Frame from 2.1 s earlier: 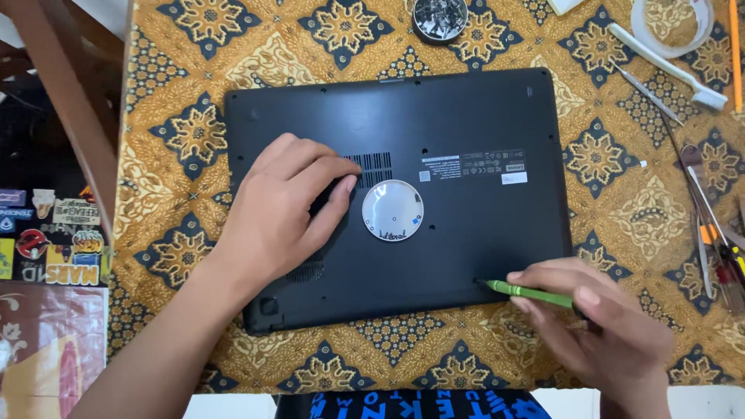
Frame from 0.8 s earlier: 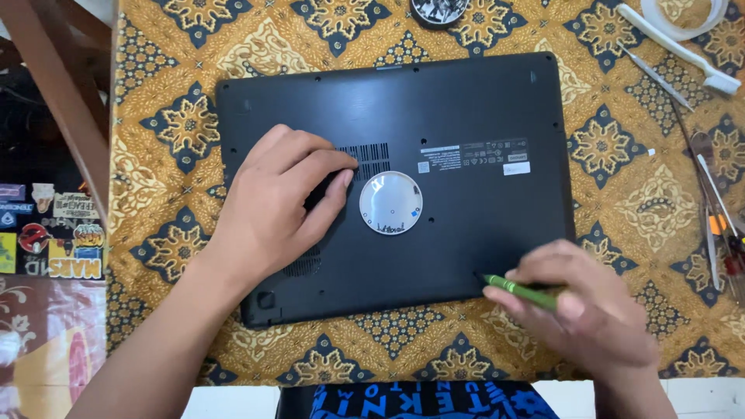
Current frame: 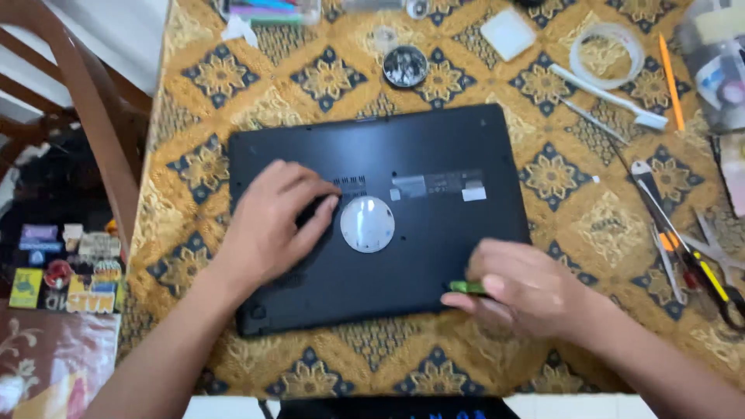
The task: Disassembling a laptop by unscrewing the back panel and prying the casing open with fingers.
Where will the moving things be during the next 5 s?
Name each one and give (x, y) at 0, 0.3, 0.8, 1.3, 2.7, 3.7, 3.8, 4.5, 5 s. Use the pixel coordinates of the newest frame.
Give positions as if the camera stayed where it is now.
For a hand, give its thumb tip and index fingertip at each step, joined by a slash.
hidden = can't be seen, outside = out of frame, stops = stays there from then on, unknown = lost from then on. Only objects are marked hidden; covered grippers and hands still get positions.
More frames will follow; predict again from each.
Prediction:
green precision screwdriver: (469, 286) (469, 292) (480, 282) (467, 283) (472, 286) (487, 280) (512, 251) (416, 213) (441, 211)
left hand: (334, 194)/(337, 186) (337, 199)/(336, 191) (327, 214)/(351, 203) (320, 246)/(360, 198) (304, 210)/(336, 181) (309, 222)/(342, 191) (310, 222)/(343, 196) (312, 218)/(339, 193) (360, 244)/(358, 224)
right hand: (449, 300)/(487, 279) (464, 301)/(483, 289) (462, 292)/(497, 266) (466, 297)/(481, 276) (475, 303)/(480, 275) (471, 289)/(468, 270) (469, 261)/(471, 249) (405, 238)/(430, 186) (428, 226)/(469, 169)

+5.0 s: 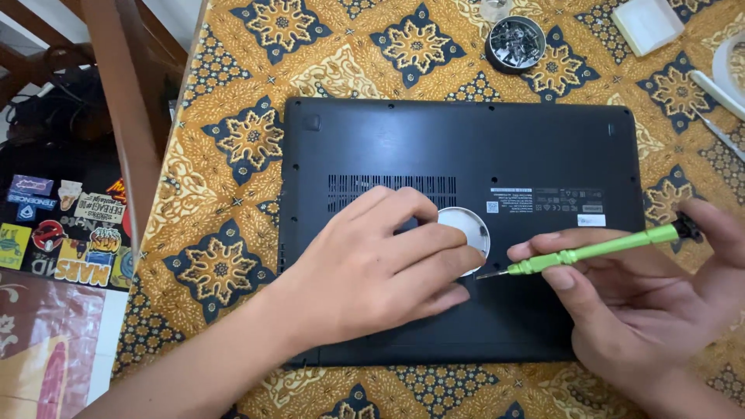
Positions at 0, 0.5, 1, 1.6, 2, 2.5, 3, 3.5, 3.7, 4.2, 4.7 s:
green precision screwdriver: (596, 250) (608, 272) (551, 332) (371, 371) (361, 368) (369, 359) (379, 375) (365, 367) (390, 364) (370, 369) (384, 363)
tiny black screw: (481, 277) (476, 290) (452, 313) hidden hidden hidden hidden hidden hidden hidden hidden
left hand: (474, 281)/(474, 252) (477, 282)/(467, 271) (451, 320)/(439, 304) (366, 351)/(364, 342) (360, 373)/(348, 325) (284, 337)/(304, 299) (326, 243)/(323, 231) (326, 218)/(338, 201) (326, 218)/(338, 203) (321, 215)/(339, 203) (315, 209)/(338, 203)
right hand: (556, 264)/(677, 203) (565, 284)/(701, 236) (541, 346)/(492, 309) (392, 379)/(375, 384) (384, 372)/(364, 370) (396, 366)/(369, 353) (363, 371)/(360, 365) (399, 370)/(357, 383) (404, 381)/(387, 355) (391, 371)/(354, 360) (391, 370)/(377, 355)

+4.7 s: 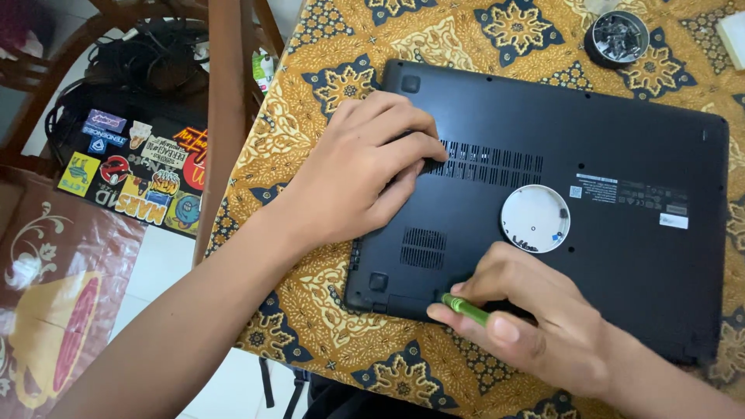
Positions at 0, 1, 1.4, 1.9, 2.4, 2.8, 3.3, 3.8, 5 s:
green precision screwdriver: (468, 310) (466, 294) (475, 295) (464, 318) (597, 276) (641, 219) (645, 216) (621, 242) (361, 284)
tiny black screw: hidden hidden hidden hidden hidden hidden (534, 232) (499, 247) hidden
left hand: (416, 158)/(438, 156) (394, 161)/(438, 155) (393, 159)/(439, 155) (392, 159)/(440, 155) (399, 158)/(443, 155) (403, 155)/(447, 151) (421, 156)/(450, 150) (497, 266)/(503, 225) (359, 308)/(352, 295)
right hand: (483, 312)/(454, 305) (471, 308)/(473, 280) (466, 305)/(464, 285) (484, 330)/(442, 300) (538, 274)/(598, 242) (594, 239)/(740, 180) (599, 233)/(738, 178) (569, 260)/(732, 213) (367, 313)/(374, 250)

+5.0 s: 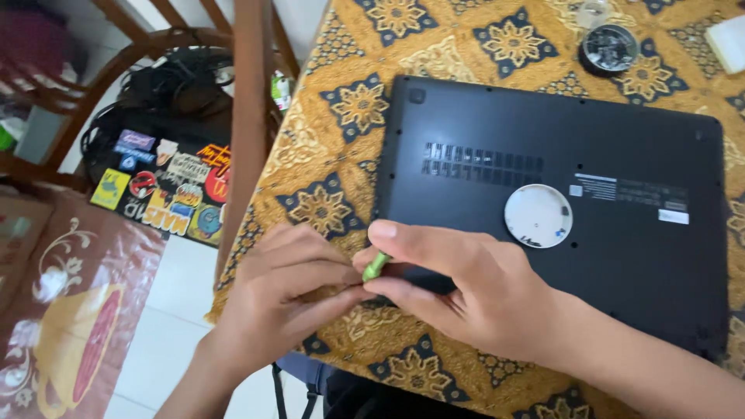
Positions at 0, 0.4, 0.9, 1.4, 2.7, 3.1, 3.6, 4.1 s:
green precision screwdriver: (376, 267) (372, 288) (372, 288) (376, 290) (363, 291) (368, 290) (379, 288) (388, 292)
left hand: (373, 294)/(367, 283) (374, 303)/(368, 286) (370, 309)/(366, 275) (368, 306)/(365, 280) (365, 307)/(384, 239) stops
right hand: (381, 296)/(387, 233) (387, 303)/(375, 263) (394, 306)/(371, 275) (395, 292)/(374, 282) (383, 302)/(361, 283) (393, 311)/(357, 270) (380, 299)/(374, 280) (393, 302)/(385, 295)

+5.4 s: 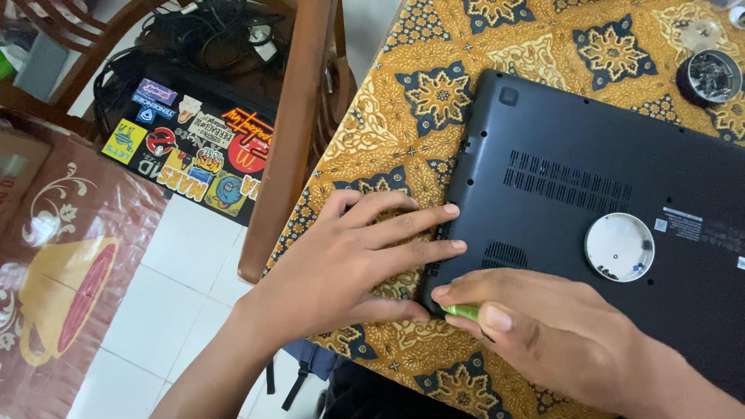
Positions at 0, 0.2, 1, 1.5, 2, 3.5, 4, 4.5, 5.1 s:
green precision screwdriver: (463, 312) (465, 315) (540, 311) outside outside outside outside (604, 204) (532, 128)
tiny black screw: hidden hidden hidden hidden hidden (656, 257) (636, 269) (573, 221) (497, 163)
left hand: (427, 322)/(461, 247) (426, 320)/(460, 246) (426, 322)/(454, 240) (491, 301)/(526, 228) (564, 186)/(605, 176) (673, 257)/(674, 236) (677, 262)/(665, 244) (573, 208)/(563, 195) (463, 175)/(489, 173)
right hand: (491, 306)/(445, 301) (495, 319)/(451, 304) (510, 321)/(509, 287) outside/(737, 233) (702, 284)/outside (726, 259)/outside (703, 295)/(694, 275) (604, 231)/(601, 184) (524, 159)/(561, 81)

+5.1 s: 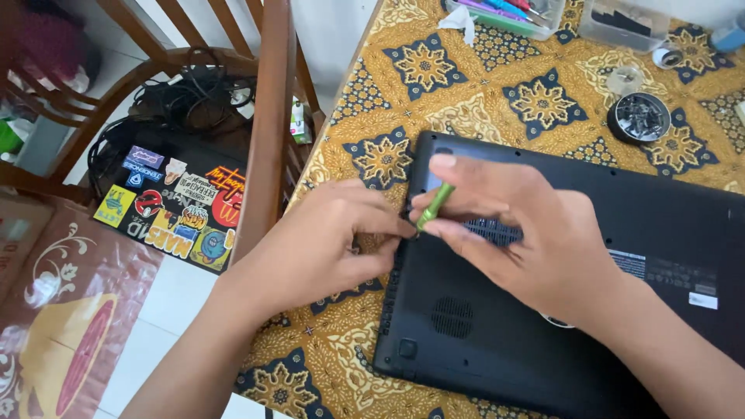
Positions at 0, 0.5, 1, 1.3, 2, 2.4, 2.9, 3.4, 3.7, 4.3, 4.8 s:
green precision screwdriver: (434, 206) (425, 226) (424, 245) (428, 247) (419, 244) (438, 227) (441, 231) (473, 224) (517, 226) (488, 238) (459, 266)
left hand: (392, 243)/(419, 238) (394, 250)/(410, 232) (411, 302)/(411, 219) (412, 308)/(413, 216) (413, 309)/(414, 214) (411, 310)/(421, 198) (409, 316)/(428, 189) (408, 308)/(428, 187) (416, 304)/(425, 168) (417, 318)/(422, 167) (415, 314)/(423, 169)
right hand: (436, 231)/(446, 168) (431, 244)/(439, 202) (439, 262)/(429, 245) (433, 274)/(419, 247) (438, 252)/(425, 243) (439, 250)/(441, 209) (446, 244)/(429, 223) (473, 246)/(460, 203) (512, 227)/(472, 231) (511, 214)/(456, 245) (471, 278)/(421, 249)

